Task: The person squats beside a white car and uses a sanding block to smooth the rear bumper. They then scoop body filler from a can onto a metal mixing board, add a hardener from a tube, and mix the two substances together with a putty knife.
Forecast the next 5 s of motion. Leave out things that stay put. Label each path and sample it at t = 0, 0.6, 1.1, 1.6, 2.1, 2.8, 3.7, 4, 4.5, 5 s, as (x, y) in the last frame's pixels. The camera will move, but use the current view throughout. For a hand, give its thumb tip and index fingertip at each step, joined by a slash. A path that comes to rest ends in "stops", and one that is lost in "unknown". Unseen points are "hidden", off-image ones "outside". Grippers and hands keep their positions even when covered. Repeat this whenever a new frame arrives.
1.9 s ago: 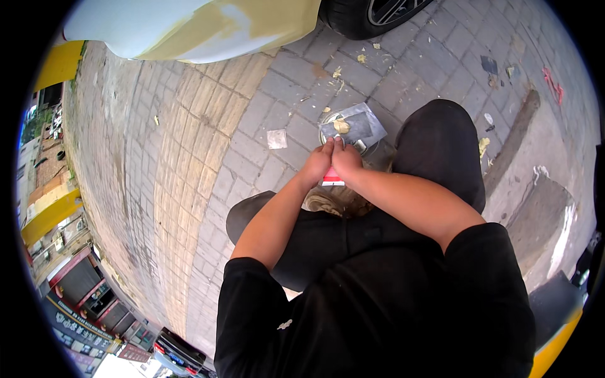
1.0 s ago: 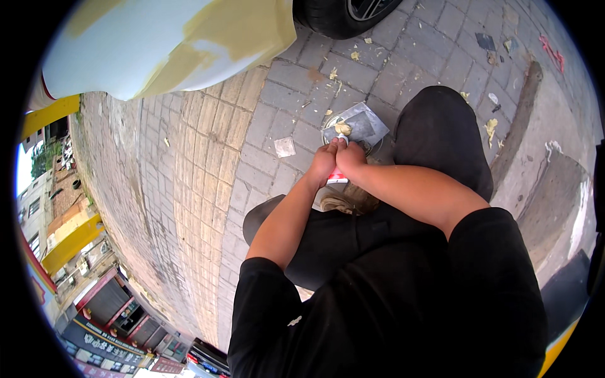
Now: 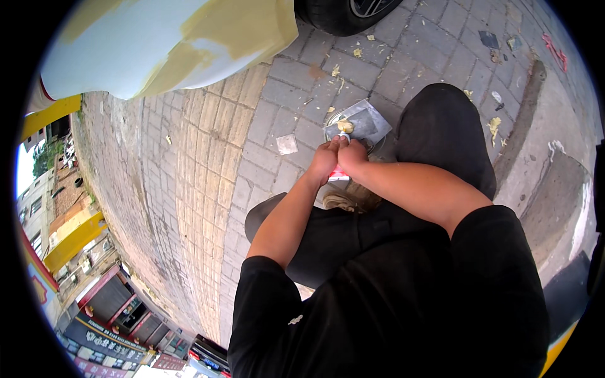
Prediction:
red and white hardener tube: (339, 164) (338, 165) (339, 164) (338, 164) (323, 146) (301, 109) (355, 125) (358, 132) (360, 143) (347, 137)
metal mixing board with filler: (351, 127) (351, 127) (351, 127) (351, 127) (351, 127) (360, 120) (324, 80) (315, 102) (304, 115) (322, 94)
flat metal putty knife: (377, 120) (377, 120) (377, 120) (377, 120) (377, 120) (375, 105) (345, 61) (331, 77) (324, 81) (337, 63)
left hand: (337, 136)/(348, 144) (337, 138)/(347, 144) (337, 137)/(347, 146) (336, 138)/(345, 147) (314, 129)/(324, 134) (287, 89)/(305, 93) (360, 134)/(360, 115) (360, 140)/(360, 122) (364, 137)/(357, 117) (268, 73)/(225, 60)
right hand: (342, 137)/(344, 148) (342, 137)/(344, 148) (342, 137)/(343, 149) (341, 138)/(343, 150) (329, 139)/(338, 141) (377, 116)/(386, 109) (358, 78)/(355, 82) (349, 94)/(344, 97) (344, 100)/(338, 104) (360, 87)/(352, 90)

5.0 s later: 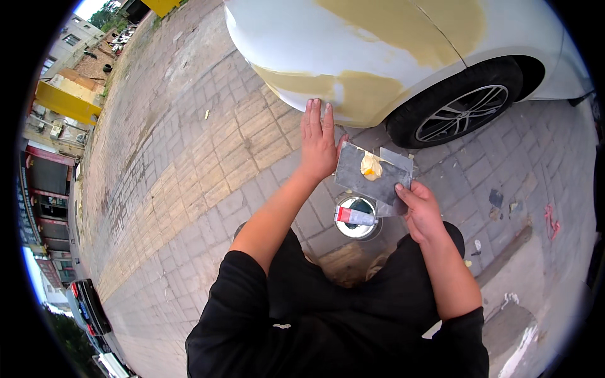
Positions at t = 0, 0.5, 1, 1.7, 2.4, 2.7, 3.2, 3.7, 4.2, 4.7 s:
metal mixing board with filler: (372, 175) (370, 170) (361, 175) (400, 174) (410, 176) (402, 176) (389, 170) (396, 173) (391, 167) (414, 162)
flat metal putty knife: (396, 163) (395, 159) (382, 164) (412, 170) (427, 185) (422, 183) hidden hidden hidden hidden
left hand: (344, 136)/(331, 105) (317, 126)/(292, 112) (302, 164)/(325, 147) (283, 76)/(265, 75) (290, 85)/(272, 79) (285, 98)/(278, 103) (311, 112)/(317, 120) (253, 95)/(280, 93) (280, 97)/(292, 92) (301, 93)/(300, 89)
right hand: (398, 186)/(391, 185) (396, 184)/(390, 181) (386, 187)/(377, 183) (413, 192)/(405, 184) (420, 195)/(413, 187) (414, 193)/(408, 187) (404, 185)/(397, 176) (410, 189)/(404, 181) (408, 181)/(401, 178) (424, 181)/(421, 178)

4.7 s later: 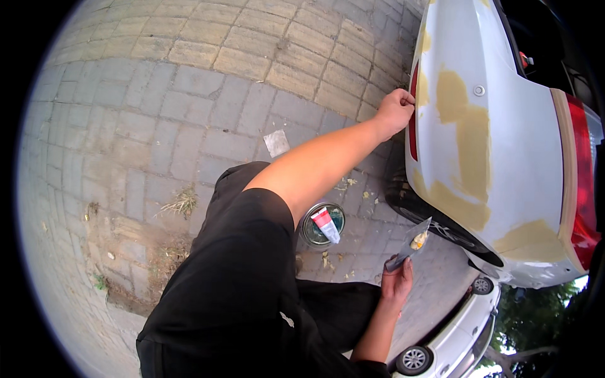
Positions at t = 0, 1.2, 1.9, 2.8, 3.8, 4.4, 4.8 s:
left hand: (412, 107)/(413, 102) (412, 90)/(418, 94) (412, 91)/(416, 93) (413, 90)/(417, 94) (415, 102)/(412, 110) stops

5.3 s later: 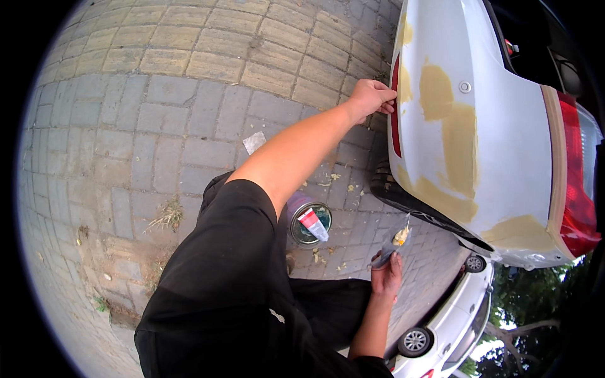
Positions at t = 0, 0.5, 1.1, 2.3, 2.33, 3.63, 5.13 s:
left hand: (396, 93)/(393, 97) (394, 102)/(392, 105) (393, 92)/(392, 96) (390, 84)/(390, 89) (389, 82)/(390, 87) (392, 98)/(390, 101) (391, 99)/(390, 95)

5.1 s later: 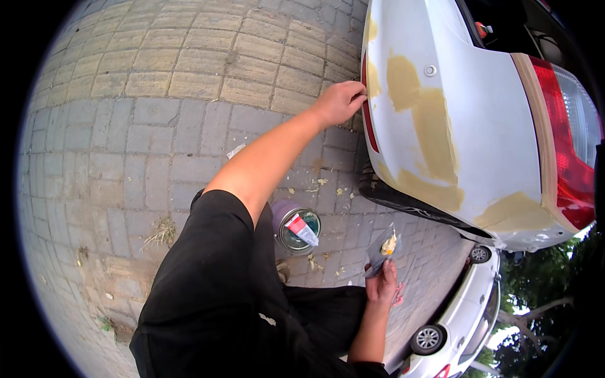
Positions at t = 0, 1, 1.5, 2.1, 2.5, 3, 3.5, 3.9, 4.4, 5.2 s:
metal mixing board with filler: (385, 249) (380, 247) (380, 248) (383, 249) (387, 254) (389, 250) (370, 223) (372, 220) (398, 235) (377, 272)
flat metal putty knife: hidden hidden hidden hidden hidden (403, 248) (391, 219) (385, 223) (413, 234) (409, 249)
left hand: (364, 96)/(363, 93) (364, 93)/(362, 91) (363, 87)/(361, 86) (381, 146)/(365, 106) (385, 130)/(361, 98) (342, 54)/(341, 63) (163, 177)/(150, 179) (207, 222)/(198, 197) (272, 232)/(274, 207) (373, 251)/(384, 248)
right hand: (387, 261)/(386, 254) (385, 260)/(382, 252) (385, 260)/(382, 253) (387, 261)/(384, 252) (390, 265)/(388, 256) (394, 263)/(392, 253) (383, 240)/(379, 233) (378, 234)/(373, 226) (401, 251)/(399, 244) (400, 258)/(408, 246)

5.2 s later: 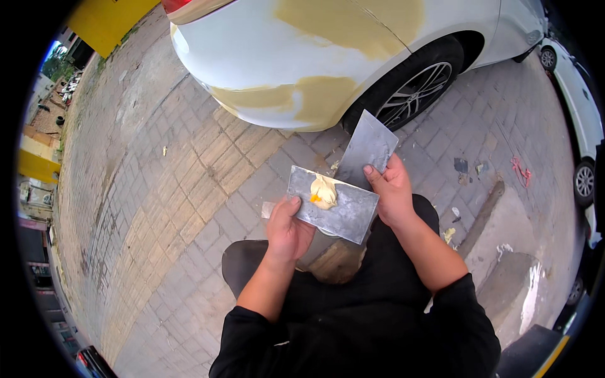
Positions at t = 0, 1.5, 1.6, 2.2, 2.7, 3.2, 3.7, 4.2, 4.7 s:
metal mixing board with filler: (332, 204) (292, 174) (283, 174) (288, 182) (290, 180) (289, 177) (301, 178) (301, 178) (297, 183)
flat metal putty knife: (367, 151) (330, 176) (319, 186) (307, 196) (307, 193) (308, 189) (318, 184) (319, 178) (315, 179)
left hand: (290, 197)/(310, 183) (271, 188)/(286, 181) (265, 191)/(280, 180) (269, 203)/(280, 191) (271, 201)/(282, 191) (275, 195)/(287, 192) (288, 194)/(295, 188) (286, 198)/(293, 189) (281, 200)/(291, 192)
right hand: (366, 168)/(367, 150) (348, 185)/(331, 173) (343, 195)/(322, 183) (328, 209)/(309, 193) unknown

